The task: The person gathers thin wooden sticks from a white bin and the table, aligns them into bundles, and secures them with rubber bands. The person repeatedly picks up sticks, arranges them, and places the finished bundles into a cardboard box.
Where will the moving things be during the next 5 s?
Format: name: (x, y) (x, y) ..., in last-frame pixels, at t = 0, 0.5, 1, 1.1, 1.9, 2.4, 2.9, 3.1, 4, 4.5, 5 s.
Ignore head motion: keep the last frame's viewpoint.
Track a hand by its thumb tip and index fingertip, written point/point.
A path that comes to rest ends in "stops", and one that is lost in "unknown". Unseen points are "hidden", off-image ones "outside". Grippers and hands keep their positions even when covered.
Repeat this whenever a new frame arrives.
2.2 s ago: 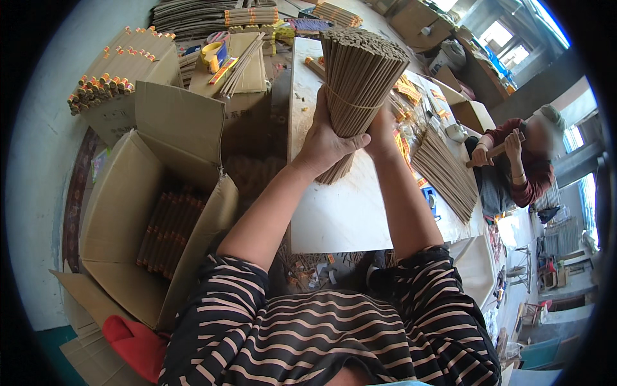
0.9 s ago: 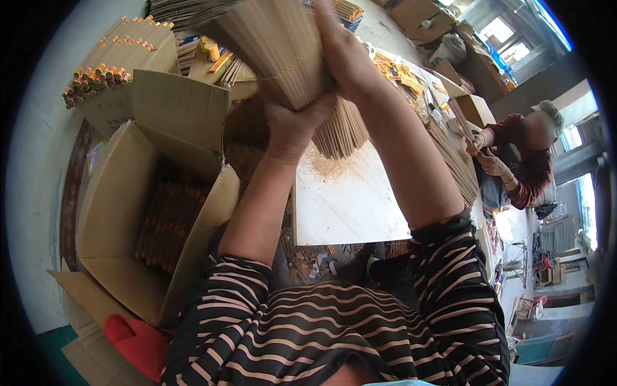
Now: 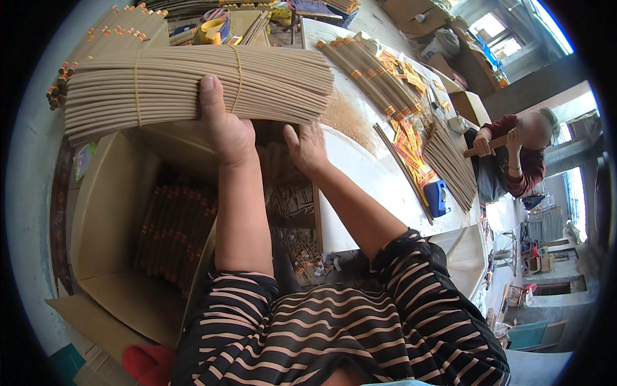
large bundle of thin wooden sticks: (201, 85) (186, 88) (185, 85) (183, 85) (201, 79) (308, 58) (410, 113) (413, 112) (410, 112) (433, 115) (415, 116)
yellow rubber band: (136, 87) (117, 99) (99, 106) (98, 105) (113, 89) (305, 47) (406, 124) (411, 125) (419, 117) hidden hidden
left hand: (210, 78)/(183, 64) (201, 80)/(158, 74) (188, 83)/(159, 67) (181, 87)/(161, 67) (213, 78)/(172, 59) (368, 93)/(310, 36) (424, 152)/(398, 77) (422, 150)/(397, 76) (430, 119)/(421, 53) (464, 146)/(443, 63) (450, 133)/(429, 65)
right hand: (290, 129)/(306, 111) (350, 139)/(373, 136) (334, 97)/(350, 95) (314, 103)/(328, 96) (335, 126)/(341, 112) (419, 98)/(388, 90) (434, 108)/(415, 90) (425, 139)/(424, 101) (392, 162)/(400, 109) (380, 150)/(414, 112) (371, 146)/(420, 113)

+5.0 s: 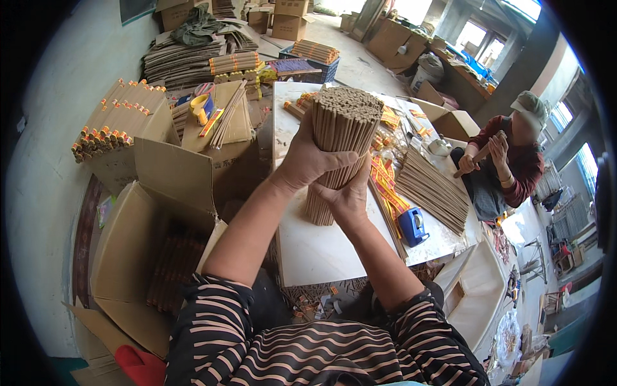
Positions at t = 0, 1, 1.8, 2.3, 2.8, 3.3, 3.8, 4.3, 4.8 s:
large bundle of thin wooden sticks: (339, 152) (336, 154) (350, 152) (348, 156) (350, 156) (349, 157) (359, 159) (353, 155) (335, 156)
left hand: (357, 158)/(334, 102) (351, 173)/(332, 107) (369, 156)/(339, 99) (377, 159)/(318, 82) (371, 160)/(346, 104) (365, 167)/(348, 112) (369, 171)/(351, 124) (370, 166)/(344, 111) (345, 183)/(328, 136)
right hand: (313, 189)/(360, 148) (327, 204)/(364, 143) (333, 194)/(348, 152) (332, 194)/(352, 151) (329, 192)/(349, 155) (335, 196)/(353, 158) (330, 194)/(359, 159) (336, 192)/(354, 153) (336, 195)/(348, 151)

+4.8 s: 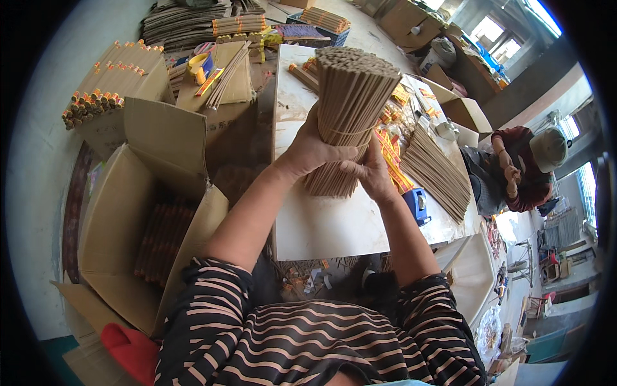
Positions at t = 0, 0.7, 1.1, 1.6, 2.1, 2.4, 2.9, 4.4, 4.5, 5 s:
large bundle of thin wooden sticks: (345, 124) (229, 108) (211, 114) (184, 120) (164, 123) (159, 129) (162, 124) (340, 118) (367, 152) (388, 169)
yellow rubber band: (345, 132) (204, 93) (168, 107) (131, 124) (102, 142) (99, 147) (93, 147) (342, 147) (352, 152) (389, 171)
left hand: (354, 154)/(338, 101) (220, 104)/(224, 85) (185, 110)/(202, 89) (143, 128)/(159, 101) (112, 145)/(126, 112) (109, 148)/(124, 116) (106, 151)/(119, 119) (353, 158)/(319, 99) (380, 182)/(353, 121) (403, 147)/(373, 82)
right hand: (341, 166)/(358, 121) (249, 119)/(255, 71) (406, 147)/(396, 135) (355, 136)/(355, 121) (259, 152)/(274, 138) (361, 168)/(379, 171) (329, 128)/(341, 126) (417, 156)/(394, 136) (418, 147)/(381, 128) (453, 122)/(403, 101)

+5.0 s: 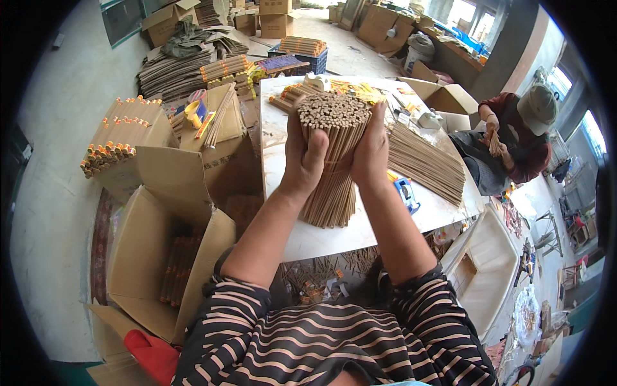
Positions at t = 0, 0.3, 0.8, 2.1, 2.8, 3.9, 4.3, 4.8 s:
large bundle of thin wooden sticks: (333, 159) (333, 161) (337, 165) (502, 123) (516, 117) (421, 144) (413, 149) (418, 153)
yellow rubber band: (335, 161) (333, 155) (340, 147) hidden hidden hidden (378, 125) (377, 126)
few thin wooden sticks: hidden hidden hidden (473, 160) (472, 141) (452, 183) (447, 192) (451, 187)
left hand: (325, 135)/(307, 95) (290, 134)/(315, 121) (292, 115)/(302, 89) (496, 77)/(480, 52) (529, 61)/(507, 26) (392, 117)/(381, 118) (376, 128)/(370, 131) (376, 130)/(371, 132)
right hand: (387, 104)/(344, 102) (392, 127)/(360, 120) (404, 107)/(364, 99) (521, 62)/(484, 50) (525, 45)/(489, 25) (389, 100)/(383, 117) (432, 137)/(438, 129) (452, 207)/(453, 210)

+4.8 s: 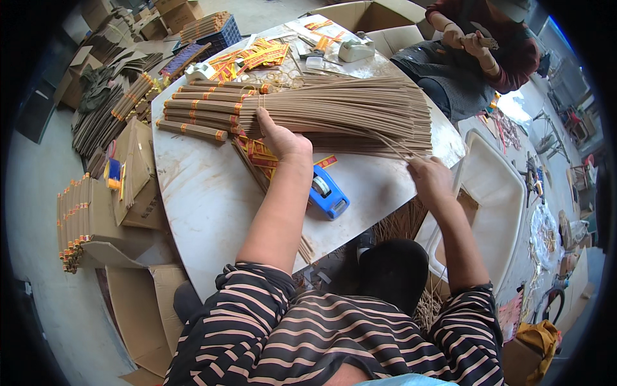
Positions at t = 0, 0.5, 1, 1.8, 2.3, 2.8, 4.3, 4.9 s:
yellow rubber band: (260, 101) (263, 99) (273, 98) (274, 102) (278, 105) (277, 114) (262, 120) (262, 120)
few thin wooden sticks: (397, 147) (401, 144) (435, 166) (417, 162) stops
left hand: (255, 111)/(263, 109) (258, 107)/(266, 105) (269, 104)/(278, 107) (274, 104)/(284, 104) (281, 108)/(289, 112) (286, 128)/(284, 135) (256, 121)/(251, 122) (257, 131)/(259, 132)
right hand: (411, 168)/(414, 171) (420, 163)/(423, 157) (469, 188)/(468, 181) (378, 159)/(371, 145) (335, 146)/(340, 108) (339, 153)/(348, 114) (335, 146)/(348, 109) (338, 146)/(348, 111)

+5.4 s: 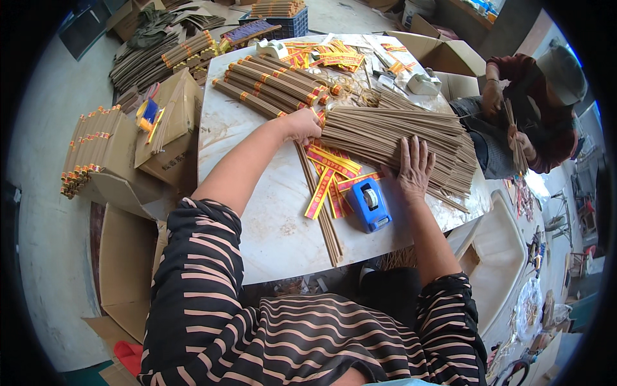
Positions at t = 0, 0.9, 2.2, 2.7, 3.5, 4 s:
left hand: (317, 137)/(317, 138) (312, 130)/(313, 129) (253, 182)/(255, 186) (241, 195)/(243, 201) (232, 210)/(235, 216) (234, 209)/(236, 214)
right hand: (385, 167)/(405, 138) (385, 168)/(403, 139) (390, 178)/(407, 141) (397, 179)/(407, 142) (395, 173)/(399, 153) (393, 166)/(391, 160)

